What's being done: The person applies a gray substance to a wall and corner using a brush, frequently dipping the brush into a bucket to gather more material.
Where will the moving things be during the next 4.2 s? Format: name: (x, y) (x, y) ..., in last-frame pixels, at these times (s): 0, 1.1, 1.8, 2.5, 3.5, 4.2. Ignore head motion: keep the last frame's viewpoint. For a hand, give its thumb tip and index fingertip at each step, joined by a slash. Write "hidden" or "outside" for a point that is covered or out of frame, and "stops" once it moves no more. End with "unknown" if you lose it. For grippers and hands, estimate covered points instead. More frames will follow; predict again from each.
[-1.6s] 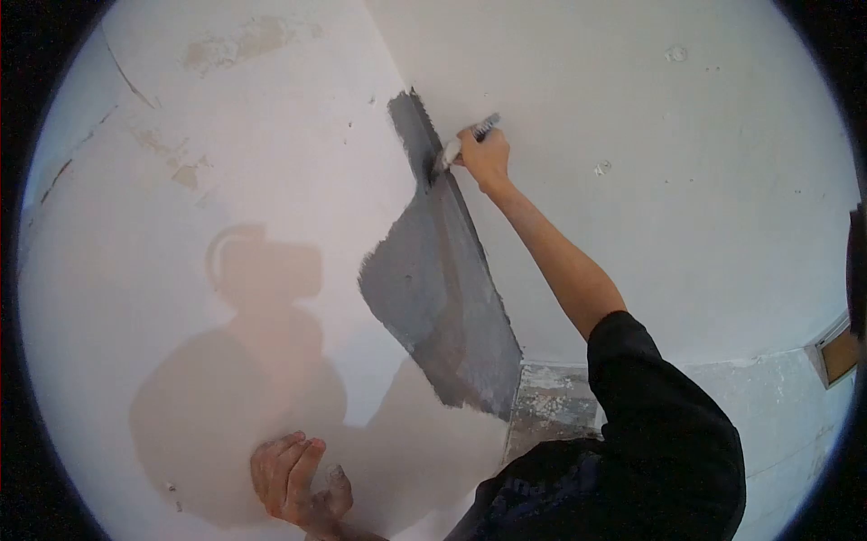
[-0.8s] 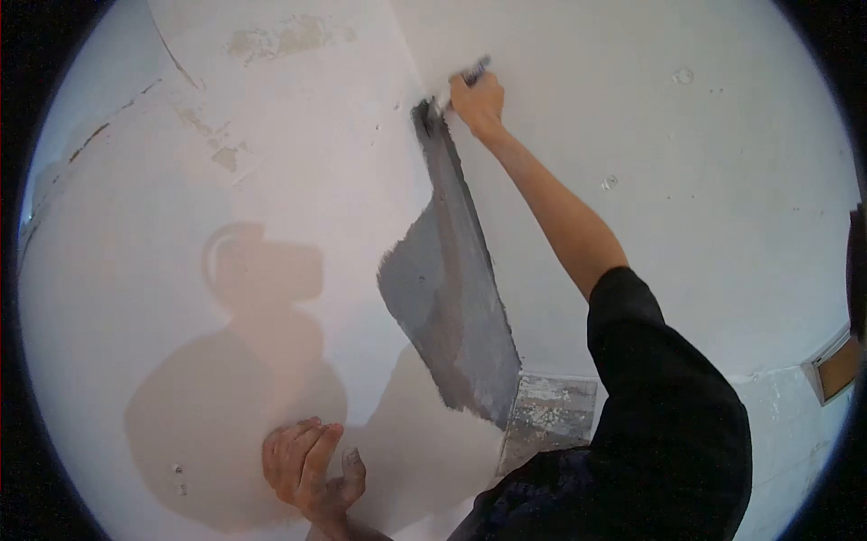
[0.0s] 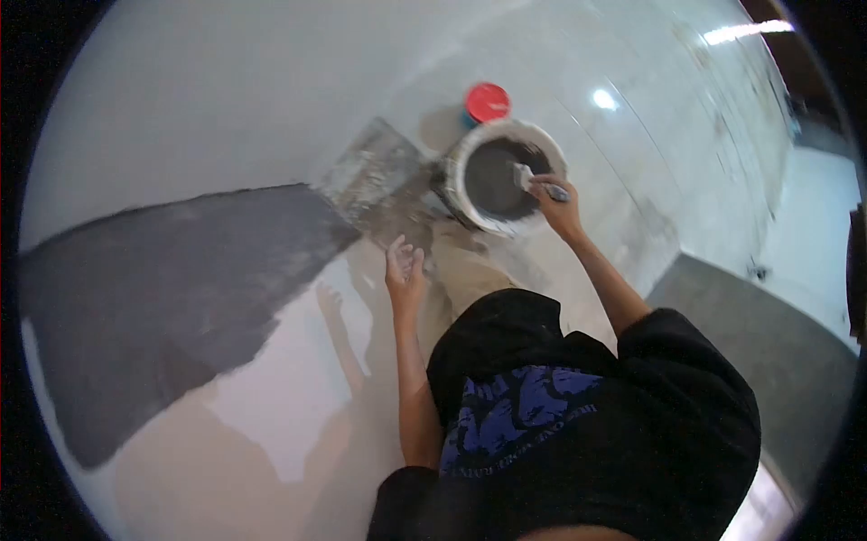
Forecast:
paintbrush with blue and white patterned handle: (538, 185) (515, 173) (525, 193) (520, 202) (533, 178) (542, 166)
left hand: (420, 252)/(403, 238) (490, 226)/(465, 214) (495, 226)/(471, 213) (490, 235)/(470, 223) (478, 239)/(472, 234) (389, 285)/(377, 271)
right hand: (534, 190)/(528, 183) (514, 171)/(511, 169) (520, 196)/(522, 190) (518, 206)/(516, 199) (531, 176)/(532, 174) (560, 173)/(554, 168)

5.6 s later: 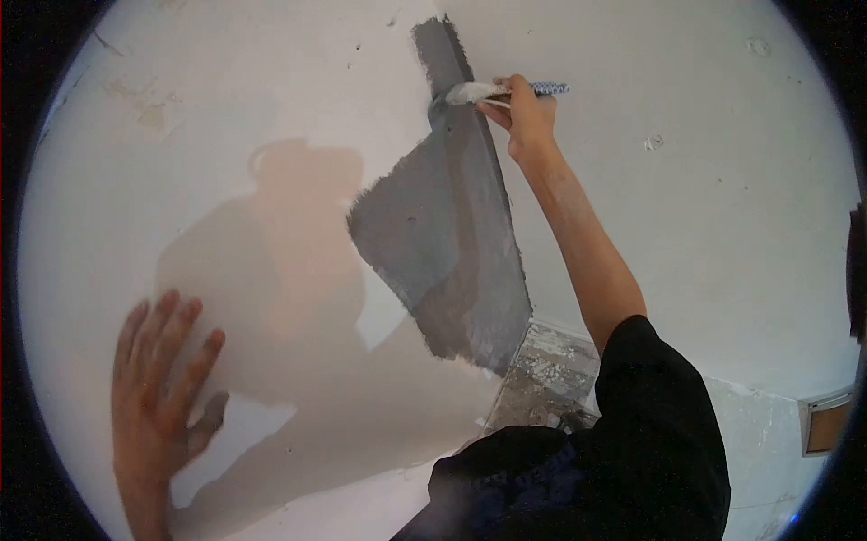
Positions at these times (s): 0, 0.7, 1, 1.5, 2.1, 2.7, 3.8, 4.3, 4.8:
paintbrush with blue and white patterned handle: (496, 92) (494, 90) (488, 70) (473, 17) (504, 99) (513, 54) (497, 118) stops
left hand: (201, 402)/(213, 337) (197, 314)/(228, 231) (198, 312)/(226, 231) (199, 308)/(220, 236) (199, 313)/(219, 242) stops
right hand: (511, 82)/(499, 89) (506, 78)/(493, 84) (500, 59)/(487, 63) (484, 7)/(474, 14) (512, 87)/(504, 90) (516, 39)/(505, 44) (509, 108)/(496, 111) (510, 102)/(498, 104) (503, 104)/(493, 105)

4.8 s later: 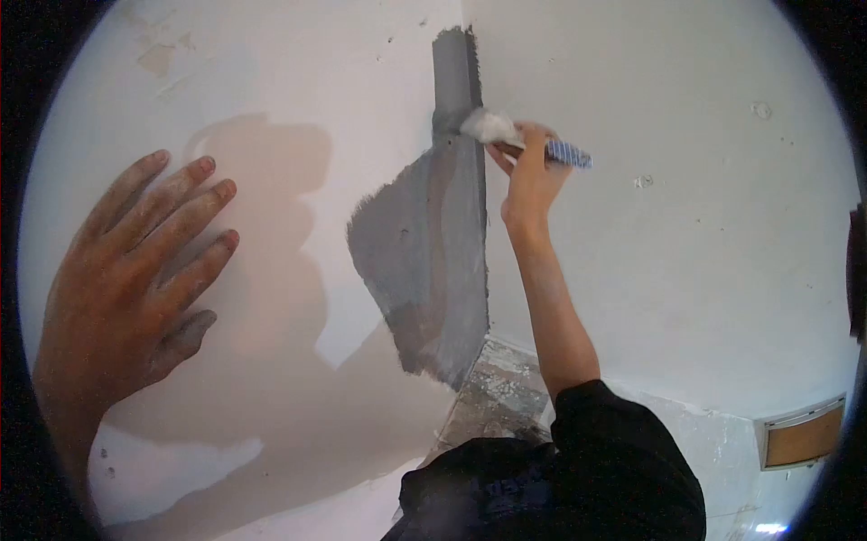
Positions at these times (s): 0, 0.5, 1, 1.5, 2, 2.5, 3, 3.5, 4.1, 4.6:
paintbrush with blue and white patterned handle: (516, 138) (519, 125) (518, 106) (518, 102) (522, 110) (511, 127) (510, 134) (506, 135) (506, 112) (500, 104)
left hand: (177, 323)/(208, 248) (174, 324)/(213, 245) (176, 327)/(210, 249) (179, 331)/(212, 247) (179, 330)/(213, 246) (176, 332)/(213, 251) (176, 328)/(216, 249) (180, 334)/(217, 256) (183, 334)/(208, 262) (187, 338)/(212, 267)
right hand: (527, 130)/(513, 129) (535, 119)/(520, 118) (532, 102)/(520, 104) (531, 96)/(517, 98) (533, 103)/(517, 105) (516, 120)/(509, 123) (523, 125)/(510, 128) (518, 125)/(505, 127) (522, 105)/(505, 107) (512, 91)/(496, 94)

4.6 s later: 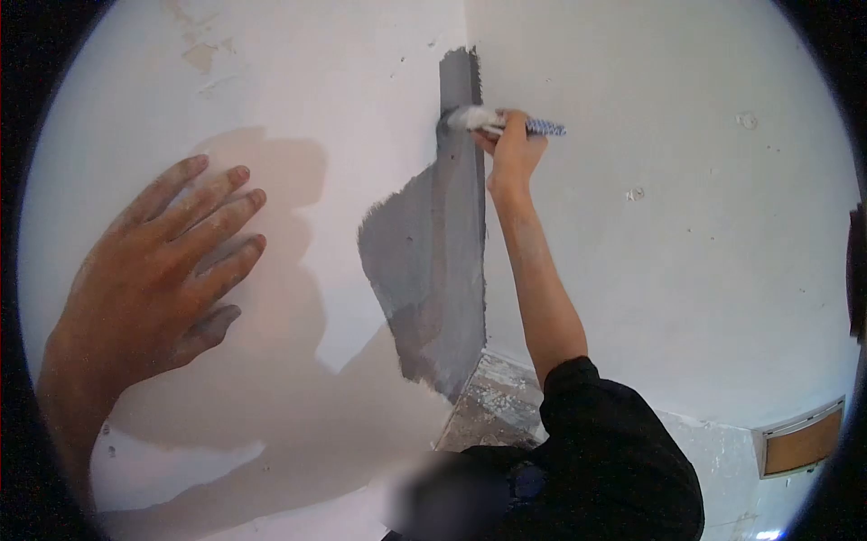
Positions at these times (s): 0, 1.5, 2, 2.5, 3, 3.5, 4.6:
paintbrush with blue and white patterned handle: (500, 122) (499, 145) (506, 113) (490, 85) (490, 110) (515, 77) (491, 51)
left hand: (206, 320)/(239, 253) (208, 324)/(236, 259) (211, 326)/(240, 260) (218, 324)/(243, 259) (224, 322)/(241, 259) (224, 324)/(241, 259) (220, 329)/(240, 262)
right hand: (511, 109)/(497, 112) (505, 134)/(501, 134) (506, 106)/(502, 106) (492, 75)/(488, 75) (491, 101)/(489, 102) (513, 73)/(509, 71) (493, 43)/(490, 42)

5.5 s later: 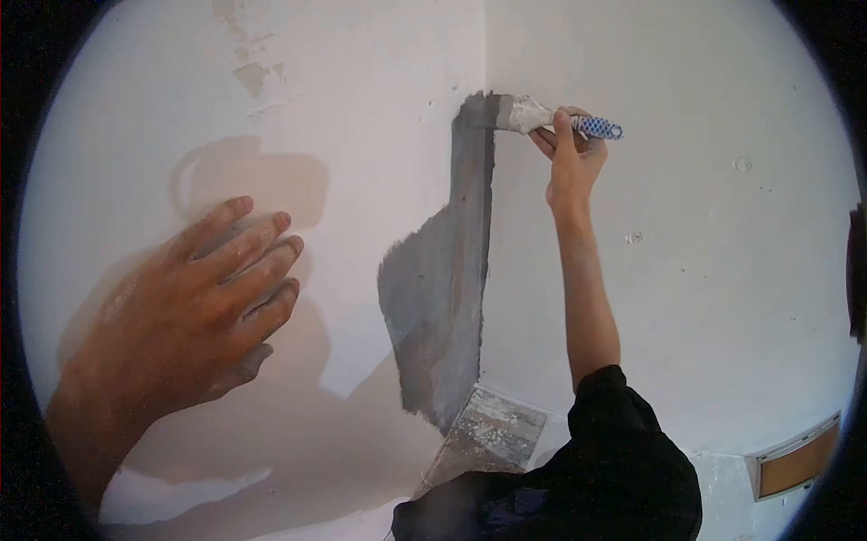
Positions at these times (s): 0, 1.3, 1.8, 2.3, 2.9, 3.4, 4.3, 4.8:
paintbrush with blue and white patterned handle: (546, 119) (535, 128) (541, 145) (529, 111) (547, 113) (536, 124) (532, 129) (538, 125)
left hand: (249, 354)/(276, 288) (247, 362)/(272, 300) (249, 360)/(272, 301) (247, 362)/(274, 300) (251, 361)/(271, 296) (251, 360)/(275, 296) (249, 366)/(275, 303) (250, 367)/(274, 305)
right hand: (557, 113)/(554, 110) (550, 124)/(545, 124) (548, 138)/(544, 135) (539, 106)/(537, 104) (561, 108)/(556, 109) (554, 120)/(546, 117) stops

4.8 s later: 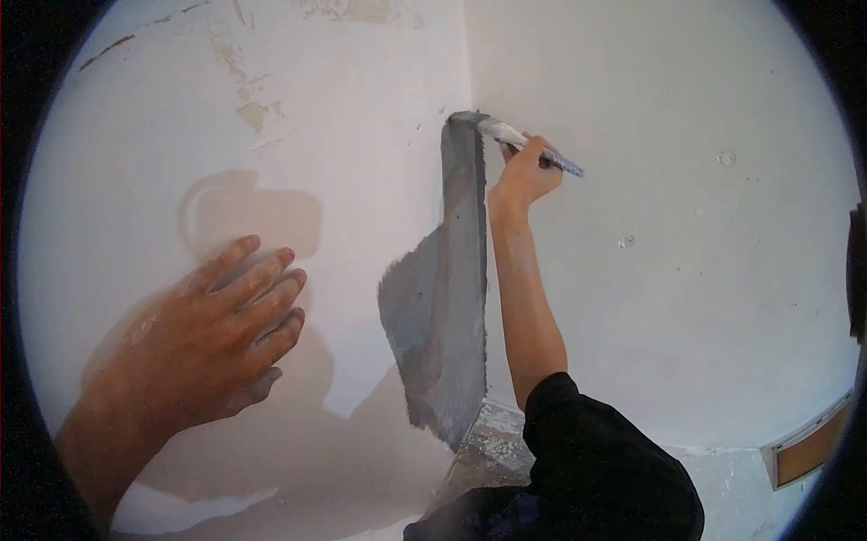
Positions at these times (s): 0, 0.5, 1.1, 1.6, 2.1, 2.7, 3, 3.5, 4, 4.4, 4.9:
paintbrush with blue and white patterned handle: (522, 141) (523, 134) (516, 134) (518, 131) (527, 139) (512, 130) (505, 135) (518, 137) (502, 109) (503, 118) (509, 124)
right hand: (539, 137)/(531, 137) (537, 132)/(536, 134) (538, 131)/(537, 133) (536, 128)/(535, 130) (541, 138)/(540, 137) (515, 126)/(517, 124) (507, 137)/(505, 132) (519, 141)/(515, 137) (505, 111)/(499, 108) (507, 121)/(503, 120) (514, 125)/(511, 123)

